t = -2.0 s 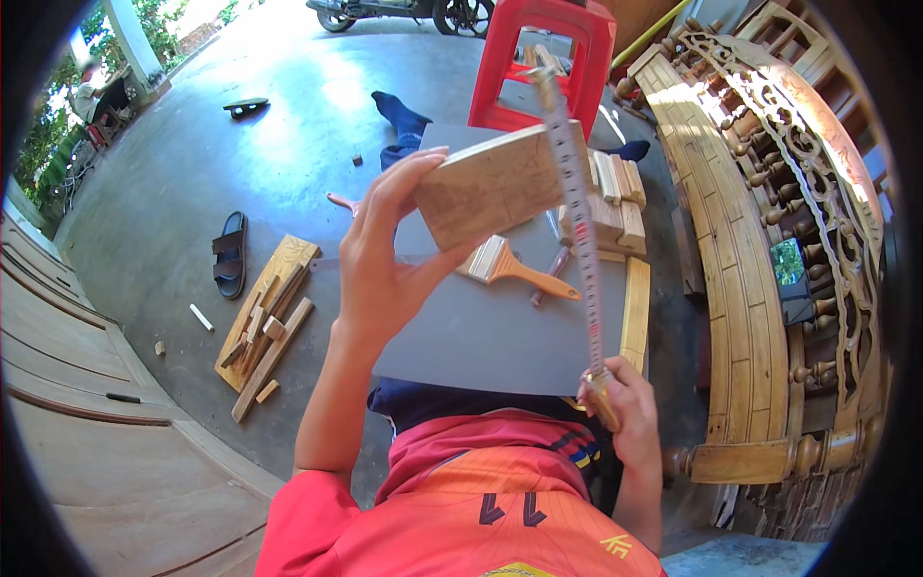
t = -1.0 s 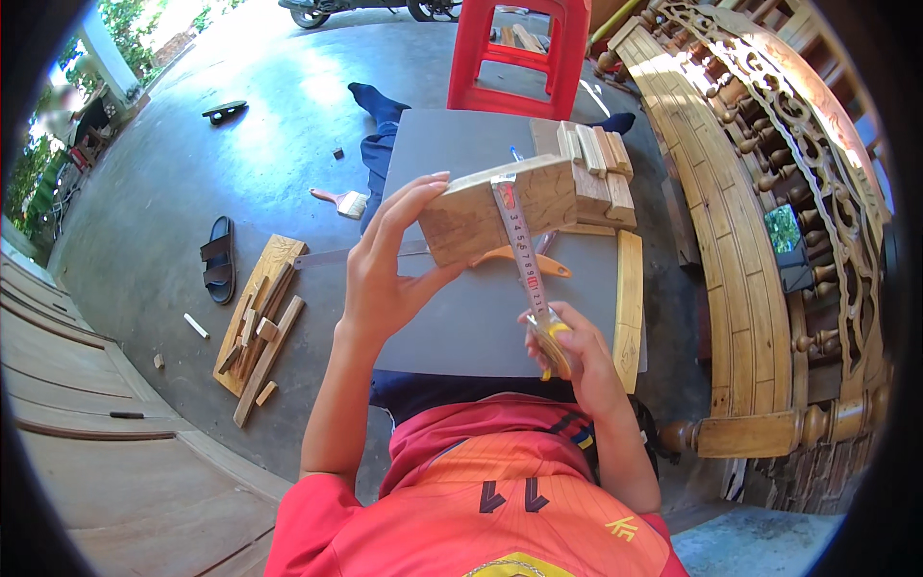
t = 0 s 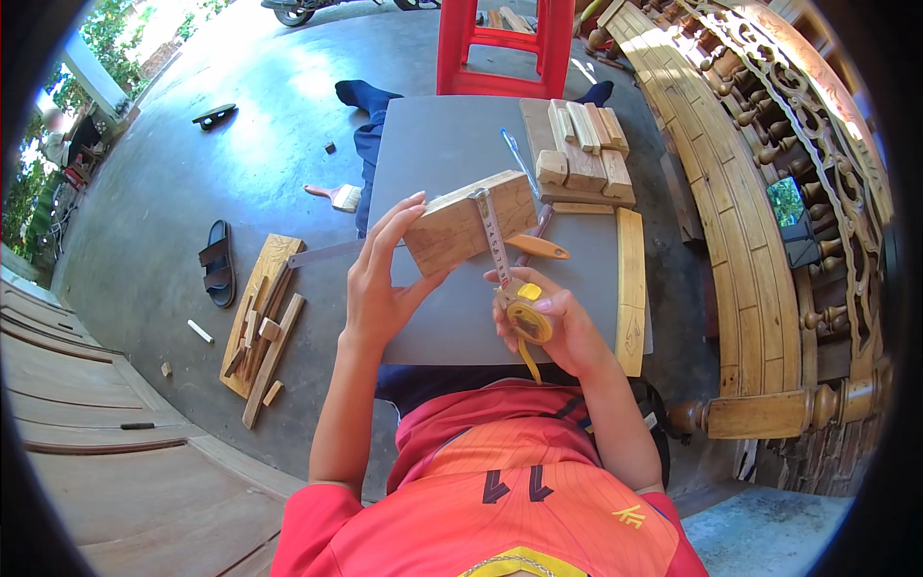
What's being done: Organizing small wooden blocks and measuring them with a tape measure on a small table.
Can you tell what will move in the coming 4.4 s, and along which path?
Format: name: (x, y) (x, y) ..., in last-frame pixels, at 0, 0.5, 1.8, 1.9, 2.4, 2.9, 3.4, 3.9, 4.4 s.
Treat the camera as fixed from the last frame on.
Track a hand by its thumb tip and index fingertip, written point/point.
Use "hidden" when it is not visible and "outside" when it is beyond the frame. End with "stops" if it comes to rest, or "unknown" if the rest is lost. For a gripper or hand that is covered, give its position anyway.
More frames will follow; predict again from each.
flat rectangular wooden block: (469, 222) (471, 222) (477, 221) (478, 220) (476, 225) (472, 219) (461, 214) (483, 235) (469, 228)
right hand: (543, 303)/(499, 278) (551, 296)/(501, 280) (552, 292)/(517, 263) (551, 293)/(517, 263) (546, 293)/(511, 264) (546, 295)/(509, 268) (549, 290)/(506, 271) (557, 281)/(524, 277) (551, 289)/(525, 287)

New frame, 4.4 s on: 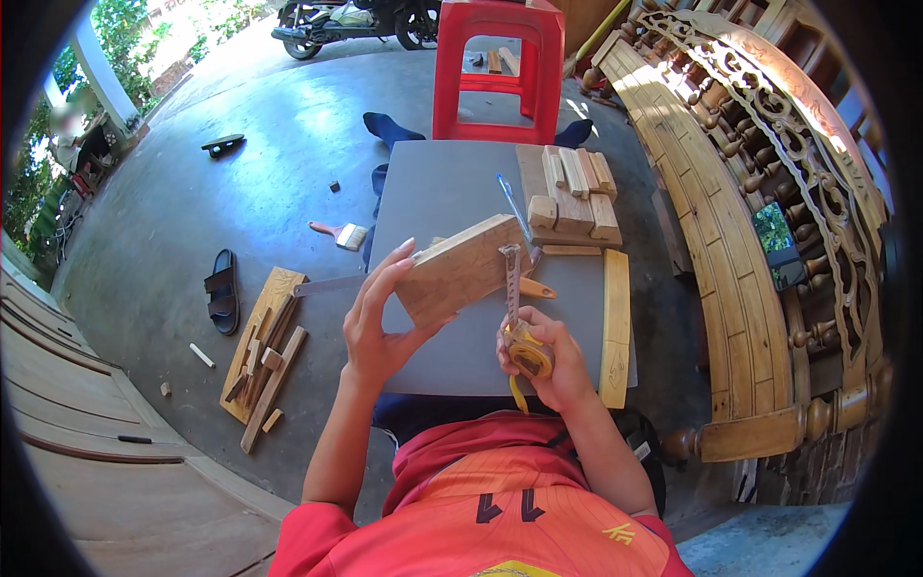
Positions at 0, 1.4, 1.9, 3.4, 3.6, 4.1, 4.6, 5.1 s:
flat rectangular wooden block: (463, 270) (470, 333) (451, 333) stops
yellow tape measure: (526, 353) hidden (579, 291) stops
long curved wooden slat: (616, 329) (616, 329) (616, 329) (701, 283) (642, 300) (731, 334) (581, 339) (690, 329)
thin metal chisel: (483, 230) (483, 230) (478, 226) (510, 324) (508, 320) (501, 310) (499, 307) (490, 307)
left hand: (454, 315)/(413, 257) (456, 363)/(437, 303) (445, 351)/(426, 295) (570, 326)/(559, 314) (567, 318)/(558, 313) (554, 302)/(544, 295) (546, 298)/(538, 298) (542, 291)/(533, 291)
right hand: (540, 325)/(515, 324) (552, 260)/(554, 231) (507, 224)/(499, 210) (687, 346)/(698, 330) (644, 368)/(647, 338) (689, 372)/(689, 341) (602, 405)/(602, 379) (656, 377)/(648, 349)

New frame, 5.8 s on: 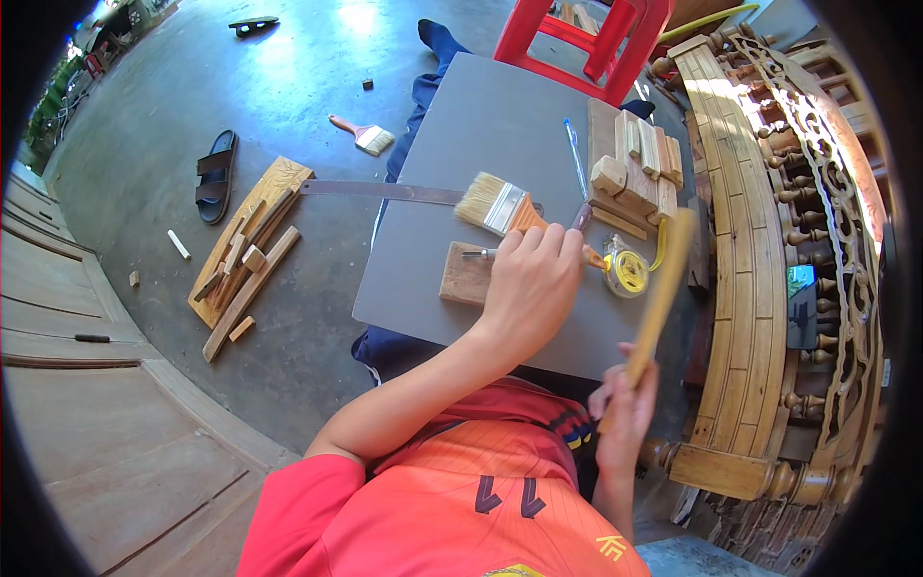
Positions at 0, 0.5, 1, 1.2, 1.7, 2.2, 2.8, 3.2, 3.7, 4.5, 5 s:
long curved wooden slat: (656, 310) (720, 336) (662, 335) (741, 345) (722, 335) (741, 367) (676, 354) (685, 320) (774, 395) (721, 349) (726, 379)
thin metal chisel: (519, 255) (538, 259) (539, 256) (540, 255) (535, 253) (527, 253) (519, 249) (531, 250) (533, 250) (527, 248) (524, 246)
left hand: (582, 256)/(572, 254) (605, 263)/(594, 259) (598, 252)/(588, 248) (595, 256)/(586, 249) (587, 258)/(581, 250) (586, 254)/(577, 246) (578, 248)/(569, 241) (597, 245)/(582, 245) (592, 250)/(583, 244) unknown
right hand: (623, 374)/(627, 348) (689, 372)/(687, 344) (646, 396)/(655, 360) (703, 389)/(700, 349) (683, 376)/(673, 346) (705, 384)/(690, 348) (670, 381)/(658, 349) (658, 368)/(648, 343) (741, 404)/(732, 356) (682, 385)/(676, 350) (688, 375)/(676, 343)

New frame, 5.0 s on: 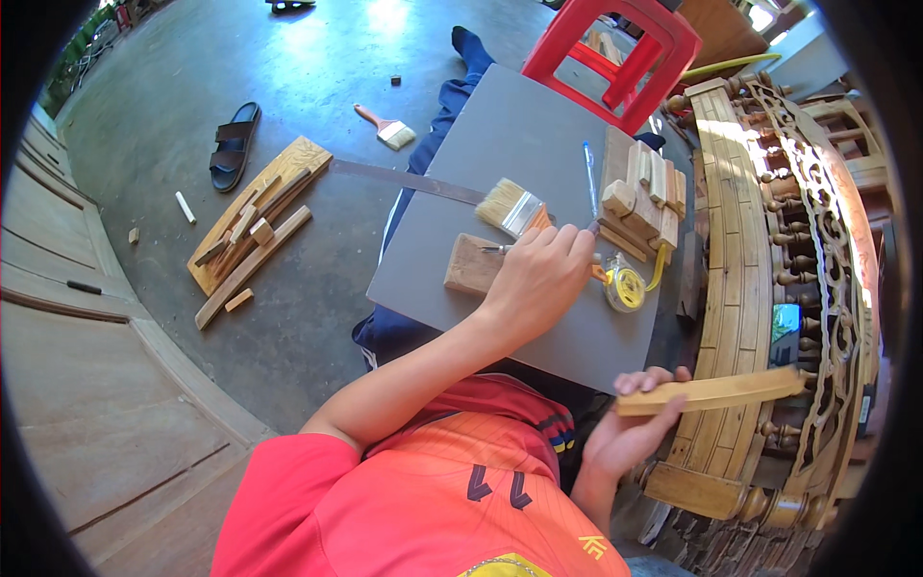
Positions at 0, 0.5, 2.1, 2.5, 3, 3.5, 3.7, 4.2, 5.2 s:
long curved wooden slat: (712, 392) (674, 375) (653, 319) (787, 430) (709, 345) (719, 384) (569, 329) (685, 353) (684, 387)
right hand: (677, 389)/(667, 359) (633, 377)/(624, 356) (632, 368)/(622, 348) (753, 445)/(755, 381) (654, 392)/(660, 357) (670, 398)/(667, 365) (569, 392)/(576, 373) (649, 391)/(652, 377) (641, 405)/(636, 373)

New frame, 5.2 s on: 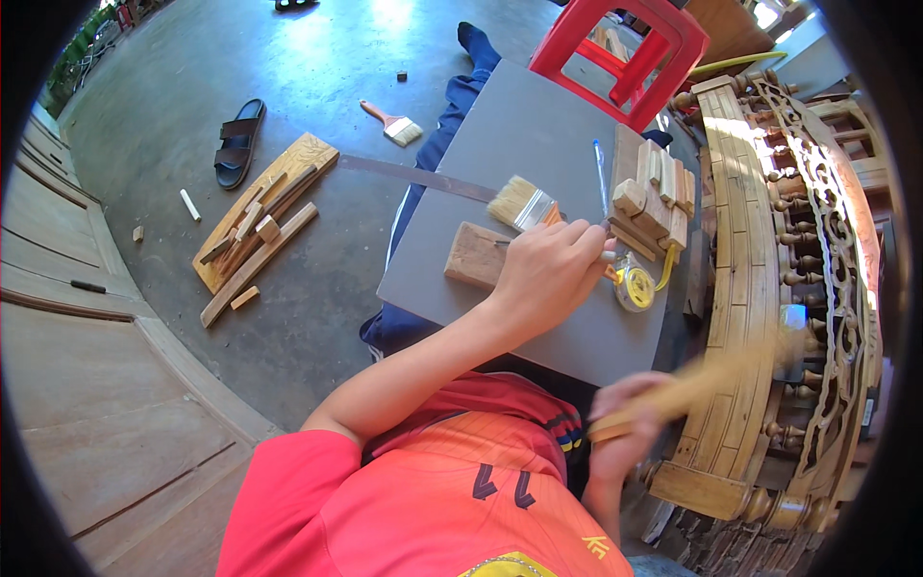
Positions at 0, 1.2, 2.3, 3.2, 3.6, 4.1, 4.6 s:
long curved wooden slat: (692, 387) (740, 362) (705, 376) (624, 321) (622, 319) (653, 321) (749, 356)
thin metal chisel: (554, 250) (556, 243) (544, 242) (529, 237) (526, 234) (546, 239) (551, 239)
left hand: (608, 256)/(595, 252) (616, 250)/(595, 251) (603, 244)/(587, 243) (584, 242)/(576, 238) (578, 244)/(573, 237) (597, 248)/(587, 241) (602, 244)/(582, 243)
right hand: (650, 404)/(645, 372) (708, 399)/(705, 367) (653, 373)/(647, 348) (604, 373)/(585, 359) (599, 372)/(593, 356) (629, 371)/(616, 350) (694, 394)/(687, 352)

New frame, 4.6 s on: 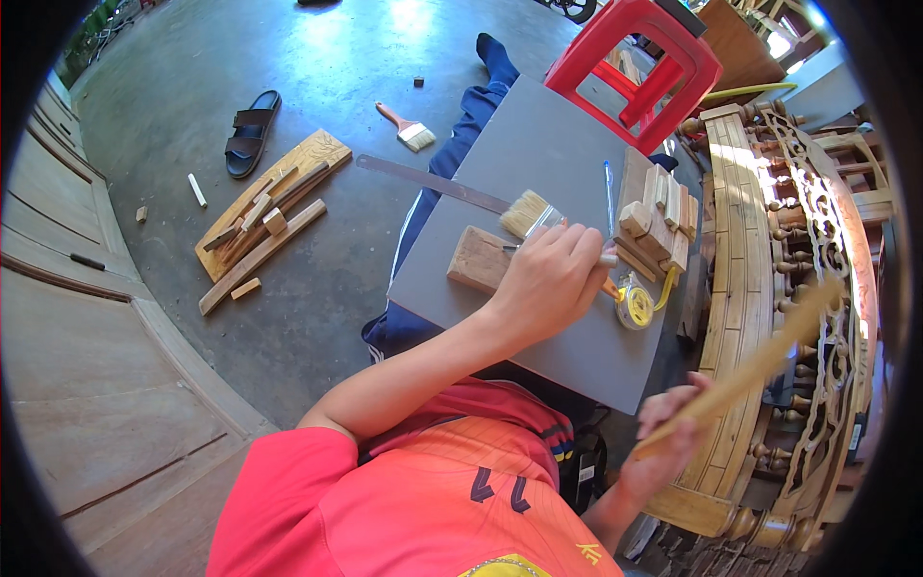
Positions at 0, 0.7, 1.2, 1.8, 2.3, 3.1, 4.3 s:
long curved wooden slat: (743, 375) (623, 345) (652, 343) (590, 335) (642, 341) (656, 341) (740, 424)
thin metal chisel: (560, 254) (555, 251) (554, 251) (541, 249) (534, 247) (552, 254) (553, 252)
left hand: (608, 261)/(589, 259) (602, 260)/(588, 254) (598, 260)/(587, 255) (587, 261)/(579, 256) (582, 260)/(575, 250) (608, 266)/(595, 265) (605, 257)/(591, 253)
right hand: (689, 409)/(683, 370) (609, 395)/(613, 373) (618, 393)/(608, 371) (602, 388)/(585, 372) (615, 382)/(597, 364) (643, 383)/(617, 367) (704, 423)/(699, 379)

